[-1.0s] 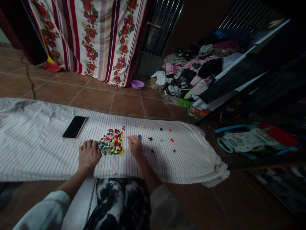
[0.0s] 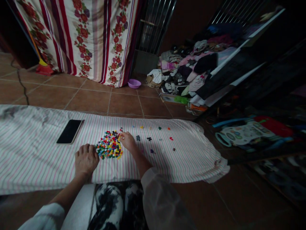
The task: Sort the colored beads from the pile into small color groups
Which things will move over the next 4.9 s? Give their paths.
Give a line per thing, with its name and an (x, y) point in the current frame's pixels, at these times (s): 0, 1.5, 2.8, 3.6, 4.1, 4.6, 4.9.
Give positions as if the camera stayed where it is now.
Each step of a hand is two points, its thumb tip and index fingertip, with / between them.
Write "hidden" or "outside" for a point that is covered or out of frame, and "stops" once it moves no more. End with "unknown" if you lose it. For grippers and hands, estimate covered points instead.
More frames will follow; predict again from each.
yellow bead: (120, 137) (142, 125) (142, 126) hidden hidden hidden hidden
right hand: (121, 138)/(120, 137) (143, 125)/(142, 125) (142, 128)/(140, 125) (120, 137)/(116, 136) (116, 150)/(114, 151) unknown

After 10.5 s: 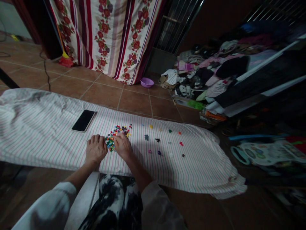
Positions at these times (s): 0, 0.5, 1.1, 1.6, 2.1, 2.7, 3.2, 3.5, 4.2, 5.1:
light blue bead: hidden hidden hidden hidden hidden (137, 129) (144, 127) stops
right hand: (114, 140)/(112, 138) (125, 144)/(120, 142) (115, 147)/(113, 148) (114, 146)/(114, 147) (117, 145)/(115, 145) (138, 131)/(136, 129) (146, 127)/(144, 124) (145, 126)/(143, 125) (144, 126)/(142, 123) (124, 133)/(118, 128)

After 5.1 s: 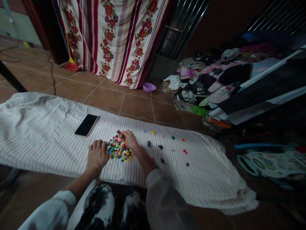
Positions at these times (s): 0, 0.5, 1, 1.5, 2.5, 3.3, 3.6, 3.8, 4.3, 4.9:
gray bead: hidden hidden hidden (124, 137) (140, 137) (149, 141) hidden hidden hidden hidden
right hand: (126, 139)/(120, 133) (125, 136)/(121, 133) (127, 139)/(124, 139) (124, 139)/(123, 139) (141, 138)/(139, 136) (149, 142)/(147, 139) (149, 141)/(146, 138) (144, 139)/(140, 137) (124, 135)/(122, 134) (122, 135)/(121, 135)

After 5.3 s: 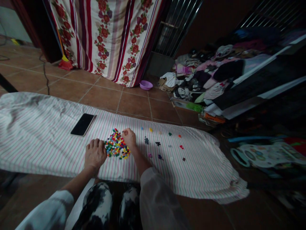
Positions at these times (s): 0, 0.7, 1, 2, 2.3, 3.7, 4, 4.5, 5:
gray bead: (123, 133) (146, 136) (146, 138) hidden hidden hidden hidden hidden hidden
left hand: (104, 147)/(103, 145) (104, 148)/(103, 145) (104, 147)/(103, 145) (104, 147)/(102, 145) (104, 147)/(103, 145) (102, 152)/(102, 145) (104, 163)/(101, 152) (107, 177)/(109, 163) (113, 173)/(118, 163)
right hand: (124, 133)/(123, 132) (148, 137)/(145, 135) (149, 139)/(145, 138) (145, 144)/(145, 135) (143, 143)/(145, 135) (134, 159)/(129, 153) (130, 169)/(127, 160) (126, 176)/(124, 167) (127, 175)/(125, 168)

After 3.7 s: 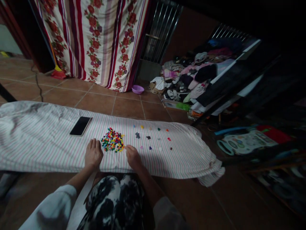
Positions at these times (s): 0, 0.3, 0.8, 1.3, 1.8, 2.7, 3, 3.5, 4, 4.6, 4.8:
left hand: (99, 147)/(99, 142) (102, 157)/(99, 148) (105, 168)/(107, 157) (111, 164)/(114, 156) (104, 152)/(105, 153) (99, 144)/(99, 143) stops
right hand: (128, 152)/(124, 147) (125, 160)/(122, 153) (121, 166)/(120, 159) (123, 164)/(120, 160) (123, 165)/(121, 160) (122, 142)/(118, 140) (118, 141)/(115, 140) (118, 140)/(116, 139) (124, 142)/(122, 140) stops

